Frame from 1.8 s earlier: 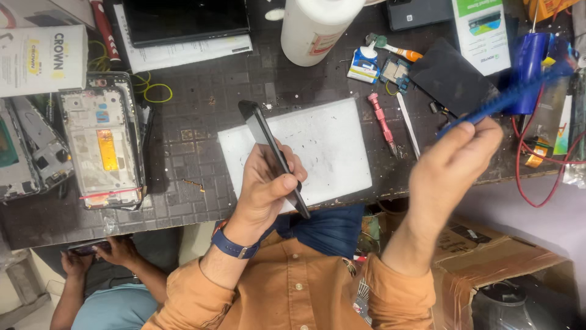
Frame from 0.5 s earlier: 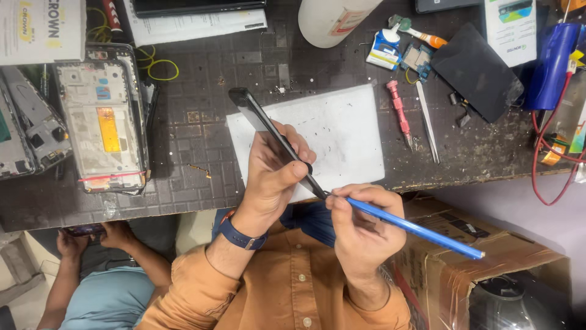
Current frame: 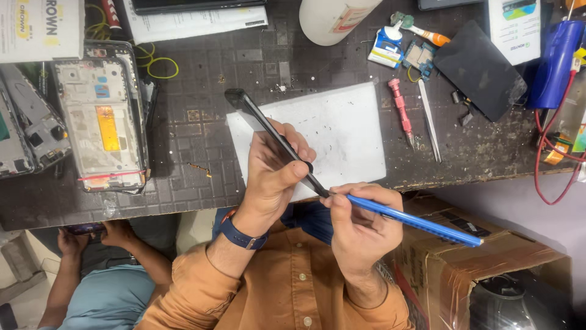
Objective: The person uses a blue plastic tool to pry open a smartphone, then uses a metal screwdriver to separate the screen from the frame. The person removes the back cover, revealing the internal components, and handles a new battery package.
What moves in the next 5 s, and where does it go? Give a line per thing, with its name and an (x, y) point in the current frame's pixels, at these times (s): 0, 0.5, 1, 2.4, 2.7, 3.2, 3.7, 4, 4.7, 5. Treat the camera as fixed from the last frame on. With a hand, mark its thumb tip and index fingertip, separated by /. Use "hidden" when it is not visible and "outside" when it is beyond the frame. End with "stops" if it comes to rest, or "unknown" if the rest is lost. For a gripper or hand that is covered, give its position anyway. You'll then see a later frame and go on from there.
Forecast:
black smartphone: (275, 142) (276, 141) (275, 142) (295, 139) (298, 138) (306, 144) (316, 142) (318, 141) (265, 91) (248, 61)
blue plastic utility knife: (407, 219) (409, 225) (352, 265) (469, 99) (462, 95) stops
left hand: (307, 166)/(285, 142) (309, 166)/(285, 138) (311, 165)/(286, 135) (325, 168)/(312, 124) (328, 167)/(312, 123) (338, 174)/(318, 123) (349, 169)/(331, 130) (351, 165)/(330, 127) (302, 111)/(261, 89) (288, 81)/(245, 65)
right hand: (337, 193)/(358, 190) (338, 193)/(355, 188) (322, 195)/(336, 203) (440, 115)/(444, 141) (423, 142)/(431, 139) (346, 198)/(350, 190) (347, 195)/(358, 190) (352, 194)/(359, 185) (304, 141)/(299, 142) (297, 108)/(294, 114)

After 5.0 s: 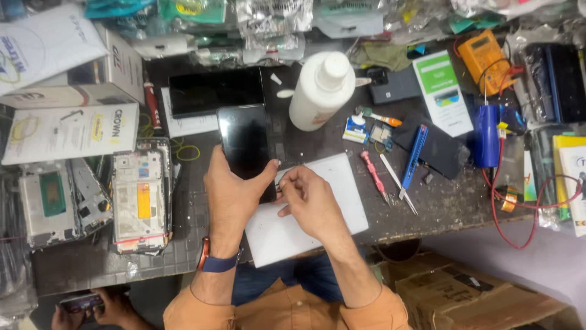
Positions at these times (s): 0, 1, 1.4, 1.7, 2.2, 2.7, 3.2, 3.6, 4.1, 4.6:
black smartphone: (246, 149) (240, 149) (231, 147) (230, 152) (258, 198) (275, 207) (277, 204) (282, 204) (285, 205) (292, 209)
small SIM card tray: (279, 190) (275, 184) (282, 178) (274, 163) hidden hidden hidden hidden (272, 160) (272, 160)
left hand: (275, 160)/(244, 152) (265, 154)/(239, 149) (257, 152)/(230, 146) (257, 159)/(235, 149) (273, 206)/(272, 184) (289, 214)/(285, 201) (296, 213)/(287, 191) (304, 218)/(291, 195) (306, 221)/(293, 193) (310, 230)/(298, 197)
right hand: (284, 180)/(282, 184) (281, 176)/(280, 180) (293, 172)/(291, 174) (281, 157)/(285, 160) (301, 191)/(307, 182) (314, 220)/(321, 209) (315, 242)/(313, 232) (310, 253)/(309, 246) (310, 254)/(310, 248) (312, 239)/(314, 229)

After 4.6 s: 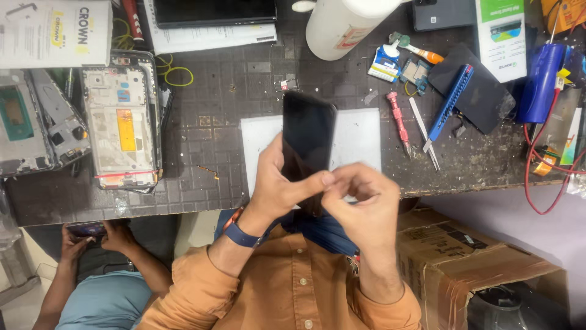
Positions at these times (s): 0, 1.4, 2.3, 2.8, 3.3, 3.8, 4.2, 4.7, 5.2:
black smartphone: (308, 149) (328, 167) (345, 156) (303, 146) (310, 151) (306, 153) (304, 154) (308, 159) (309, 159)
left hand: (328, 176)/(316, 137) (338, 210)/(338, 159) (297, 168)/(299, 111) (311, 139)/(295, 120) (325, 146)/(306, 116) (326, 157)/(301, 108) (328, 166)/(295, 104) (333, 178)/(297, 104) (333, 178)/(300, 105)
right hand: (327, 185)/(331, 175) (371, 153)/(371, 148) (357, 188)/(390, 194) (320, 201)/(340, 191) (333, 212)/(344, 196) (330, 213)/(339, 199) (328, 219)/(333, 200) (332, 221)/(331, 202) (331, 213)/(334, 201)

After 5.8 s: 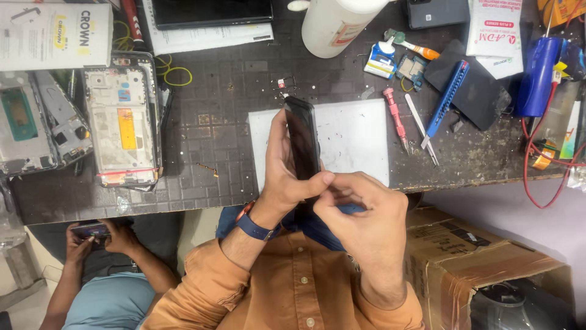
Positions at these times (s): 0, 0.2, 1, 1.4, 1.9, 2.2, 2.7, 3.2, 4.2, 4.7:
black smartphone: (304, 154) (303, 154) (307, 155) (311, 157) (311, 156) (311, 156) (310, 159) (311, 157) (312, 161) (317, 160)
left hand: (329, 176)/(299, 107) (329, 177)/(301, 101) (324, 177)/(297, 105) (329, 183)/(303, 105) (329, 184)/(301, 100) (328, 185)/(303, 101) (328, 187)/(303, 105) (329, 187)/(302, 106) (331, 192)/(303, 109) (335, 197)/(305, 114)
right hand: (325, 194)/(327, 178) (324, 192)/(327, 178) (328, 185)/(330, 173) (334, 169)/(336, 149) (333, 166)/(332, 152) (333, 164)/(333, 155) (330, 159)/(329, 155) (331, 155)/(331, 147) (336, 142)/(339, 123) (345, 140)/(343, 130)

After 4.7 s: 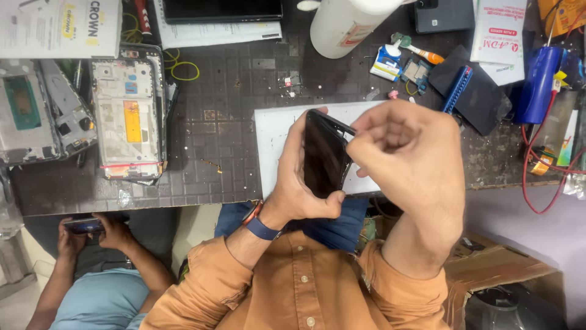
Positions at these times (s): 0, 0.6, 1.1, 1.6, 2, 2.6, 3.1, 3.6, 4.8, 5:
black smartphone: (327, 159) (338, 159) (332, 159) (312, 164) (301, 159) (312, 162) (316, 163) (313, 162) (274, 172) (247, 186)
black phone back frame: hidden hidden hidden (315, 164) (304, 159) (313, 161) (317, 161) (317, 160) (336, 135) (316, 114)
left hand: (342, 196)/(315, 112) (349, 202)/(324, 108) (295, 140)/(332, 104) (289, 144)/(328, 108) (284, 143)/(302, 103) (312, 138)/(297, 102) (320, 140)/(295, 100) (302, 127)/(292, 97) (234, 152)/(268, 106) (197, 177)/(225, 117)
right hand: (357, 139)/(355, 129) (339, 150)/(358, 137) (341, 171)/(362, 172) (322, 207)/(336, 206) (333, 216)/(332, 203) (338, 214)/(342, 201) (341, 217)/(346, 204) (339, 216)/(340, 206) (382, 178)/(373, 174) (367, 148)/(357, 147)

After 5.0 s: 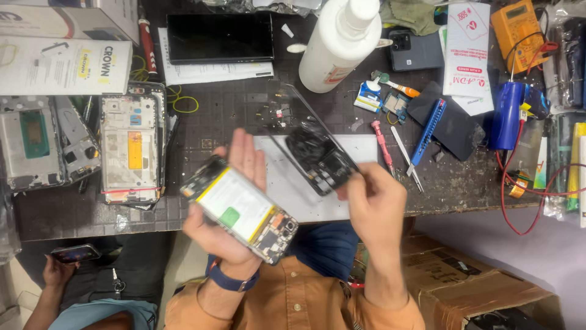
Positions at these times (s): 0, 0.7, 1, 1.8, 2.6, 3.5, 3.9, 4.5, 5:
black smartphone: (240, 209) (234, 211) (244, 204) (353, 178) (314, 181) (314, 182) (316, 189) (306, 185) (301, 187)
black phone back frame: (307, 142) (252, 94) (254, 101) stops
left hand: (193, 200)/(222, 144) (182, 201)/(220, 141) (194, 194)/(228, 135) (267, 160)/(331, 174) (288, 152)/(331, 166) (292, 155)/(333, 159) (300, 168)/(318, 159) (301, 161)/(315, 160) (300, 164)/(311, 167)
right hand: (354, 173)/(345, 172) (305, 99)/(307, 90) (322, 146)/(324, 131) (411, 166)/(393, 149) (338, 171)/(338, 163) (329, 170)/(335, 159) (330, 203)/(326, 181) (325, 208)/(323, 196) (321, 191)/(319, 187)

